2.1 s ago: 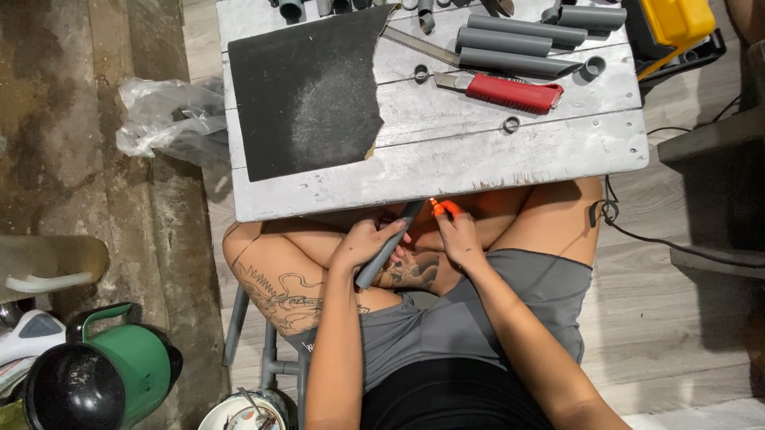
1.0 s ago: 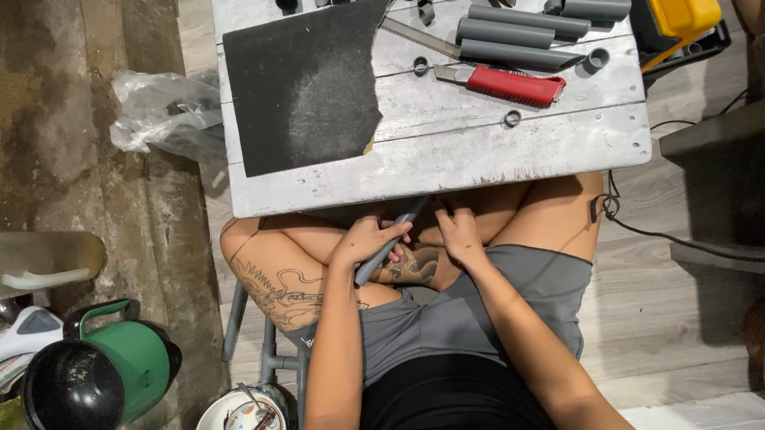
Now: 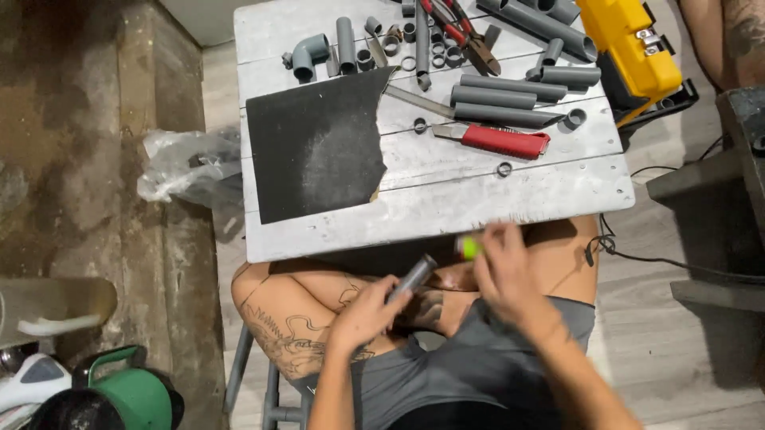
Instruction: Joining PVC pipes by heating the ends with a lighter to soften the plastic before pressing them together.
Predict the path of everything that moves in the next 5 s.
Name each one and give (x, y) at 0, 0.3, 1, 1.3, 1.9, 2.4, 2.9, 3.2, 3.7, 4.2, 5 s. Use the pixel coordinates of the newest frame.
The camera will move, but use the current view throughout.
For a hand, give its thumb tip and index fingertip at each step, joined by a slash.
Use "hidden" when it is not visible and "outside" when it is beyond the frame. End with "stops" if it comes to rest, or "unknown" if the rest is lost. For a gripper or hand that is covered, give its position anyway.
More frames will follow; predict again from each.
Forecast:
long gray PVC pipe with flared end: (398, 293) (377, 262) (345, 193) (380, 194) (373, 198) (368, 202) (400, 196) (405, 195) (405, 192) (398, 186) (402, 179)
green lighter: (470, 247) (453, 186) stops
shorter gray PVC pipe: (493, 98) (493, 98) (499, 96) (510, 164) (508, 197) (502, 216) (543, 156) (558, 110) (421, 155) (413, 150) (443, 169)
left hand: (406, 293)/(402, 302) (376, 274)/(373, 250) (378, 195)/(371, 175) (402, 202)/(392, 171) (392, 177)/(382, 185) (397, 172)/(381, 199) (417, 204)/(408, 189) (440, 192)/(420, 185) (439, 184)/(420, 180) (429, 177)/(417, 175) (432, 169)/(415, 166)
right hand: (475, 255)/(465, 244) (464, 160)/(467, 132) (493, 102)/(497, 78) (512, 181)/(498, 142) (534, 203)/(472, 163) (525, 217)/(466, 185) (551, 191)/(515, 125) (548, 152)/(610, 60) (401, 149)/(412, 169) (394, 103)/(406, 176) (444, 138)/(451, 194)

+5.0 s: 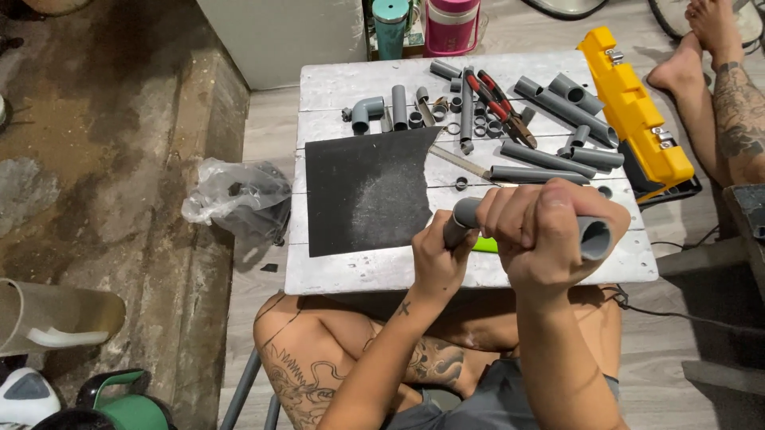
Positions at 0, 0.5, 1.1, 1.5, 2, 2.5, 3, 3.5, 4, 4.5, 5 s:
long gray PVC pipe with flared end: (452, 235) (455, 231) (454, 232) (449, 232) (451, 230) (456, 227) (449, 224) (450, 222) (450, 220) (455, 216) (454, 212)
shorter gray PVC pipe: (532, 226) (535, 223) (530, 217) (527, 213) (531, 209) (538, 202) (532, 194) (531, 194) (532, 190) (532, 182) (531, 178)
left hand: (481, 230)/(464, 226) (482, 239)/(470, 251) (478, 223)/(468, 230) (473, 221)/(449, 250) (484, 241)/(474, 236) (475, 219)/(468, 232) (466, 212)/(448, 238) (472, 218)/(453, 239) (487, 239)/(481, 229) (463, 207)/(465, 211) (475, 208)/(465, 226)
right hand: (538, 201)/(539, 246) (546, 189)/(546, 243) (555, 172)/(546, 217) (551, 165)/(543, 229) (558, 159)/(548, 223) (566, 147)/(555, 211) (560, 141)/(551, 204) (562, 137)/(553, 199) (566, 137)/(560, 188) (575, 129)/(569, 175) (573, 124)/(567, 176)

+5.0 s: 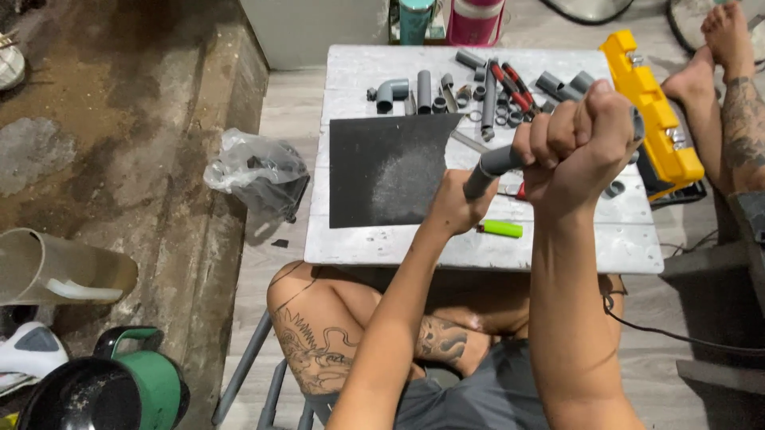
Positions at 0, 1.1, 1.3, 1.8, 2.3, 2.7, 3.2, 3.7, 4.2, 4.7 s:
long gray PVC pipe with flared end: (472, 189) (468, 191) (471, 186) (465, 192) (487, 223) (500, 236) (493, 183) (523, 146) (486, 196) (483, 192)
shorter gray PVC pipe: (561, 145) (552, 147) (558, 143) (627, 150) (595, 230) (621, 223) (671, 160) (588, 254) (629, 185) (570, 171)
left hand: (493, 185)/(481, 203) (500, 204)/(495, 193) (488, 186)/(474, 200) (480, 181)/(470, 198) (507, 185)/(494, 208) (524, 203)/(511, 223) (517, 180)/(501, 188) (551, 141)/(526, 142) (512, 184)/(493, 200) (510, 184)/(493, 193)
right hand: (606, 92)/(597, 142) (593, 89)/(587, 135) (597, 88)/(589, 133) (713, 133)/(683, 162) (612, 232)/(606, 219) (629, 227)/(628, 225) (702, 143)/(705, 127) (589, 221)/(582, 213) (668, 167)/(654, 177) (577, 155)/(559, 160)

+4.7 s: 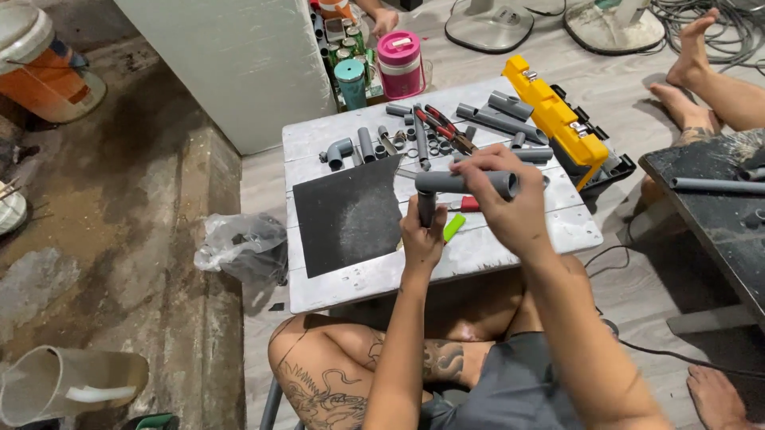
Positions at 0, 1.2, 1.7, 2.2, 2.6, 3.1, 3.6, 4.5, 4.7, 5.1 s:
long gray PVC pipe with flared end: (426, 214) (432, 217) (434, 216) (434, 215) (434, 216) (439, 222) (440, 221) (437, 228) (438, 223) (441, 221)
shorter gray PVC pipe: (466, 183) (472, 194) (474, 194) (480, 193) (482, 192) (481, 200) stops
left hand: (444, 202)/(435, 213) (440, 198)/(443, 219) (453, 206)/(442, 231) (464, 214)/(452, 216) (466, 215)/(448, 233) (448, 205)/(445, 227) (476, 220)/(469, 224) (473, 232)/(467, 217) (467, 218)/(451, 235) (457, 214)/(450, 224)
right hand: (465, 170)/(456, 177) (469, 203)/(450, 180) (468, 208)/(451, 182) (474, 205)/(457, 178) (479, 198)/(477, 182) (493, 202)/(481, 184) (501, 202)/(490, 184) (508, 204)/(490, 188) (508, 202)/(493, 189) (504, 199)/(494, 189)

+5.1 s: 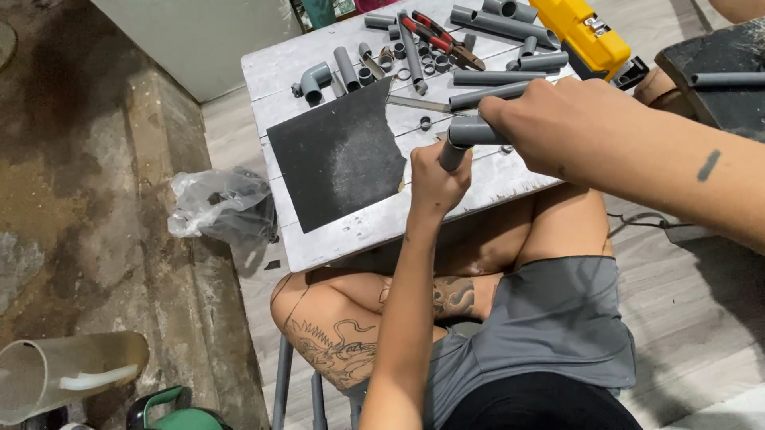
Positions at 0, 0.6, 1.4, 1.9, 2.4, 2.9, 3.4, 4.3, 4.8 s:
long gray PVC pipe with flared end: (448, 164) (446, 177) (455, 190) (483, 212) (474, 217) (470, 224) (475, 241) (514, 275) (504, 296)
shorter gray PVC pipe: (502, 130) (484, 141) (488, 114) (495, 113) stops
left hand: (466, 154)/(458, 166) (460, 159)/(451, 170) (456, 160)/(464, 176) (501, 196)/(494, 216) (492, 207)/(475, 228) (488, 212)/(475, 236) (488, 245)/(489, 247) (507, 264)/(505, 256) (540, 270)/(522, 242)
right hand: (524, 130)/(511, 118) (505, 142)/(502, 116) (489, 122)/(487, 98) (508, 179)/(511, 165) (524, 187)/(523, 186) (496, 210)/(502, 209) (503, 242)/(527, 232) (510, 319)/(499, 289) (549, 364)/(538, 369)

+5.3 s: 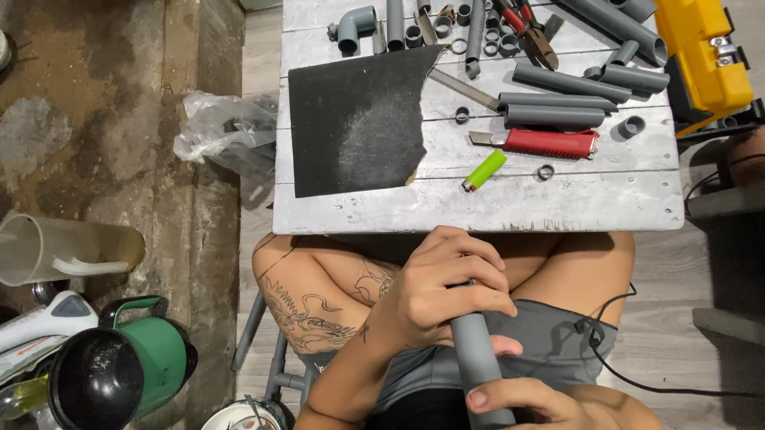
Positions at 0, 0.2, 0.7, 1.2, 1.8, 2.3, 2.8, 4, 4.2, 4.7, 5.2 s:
long gray PVC pipe with flared end: (475, 352) (479, 326) (516, 276) (504, 263) (484, 264) (479, 274) (478, 276) (488, 295) (490, 282) (589, 267) (631, 254)
left hand: (522, 353)/(509, 314) (515, 312)/(496, 295) (477, 285)/(475, 266) (498, 294)/(476, 299) (496, 296)/(480, 302) (490, 317)/(495, 324) (489, 318)/(491, 315) (452, 329)/(453, 344) (464, 301)/(477, 326) (499, 290)/(494, 288) (502, 86)/(504, 76)
right hand: (514, 421)/outside outside/(487, 423) (576, 253)/(580, 292) (587, 248)/(545, 184) (631, 243)/(560, 149) (502, 230)/(483, 202) (492, 262)/(481, 229) (517, 285)/(559, 262) (535, 265)/(553, 210) (599, 242)/(580, 241) (621, 242)/(606, 239)

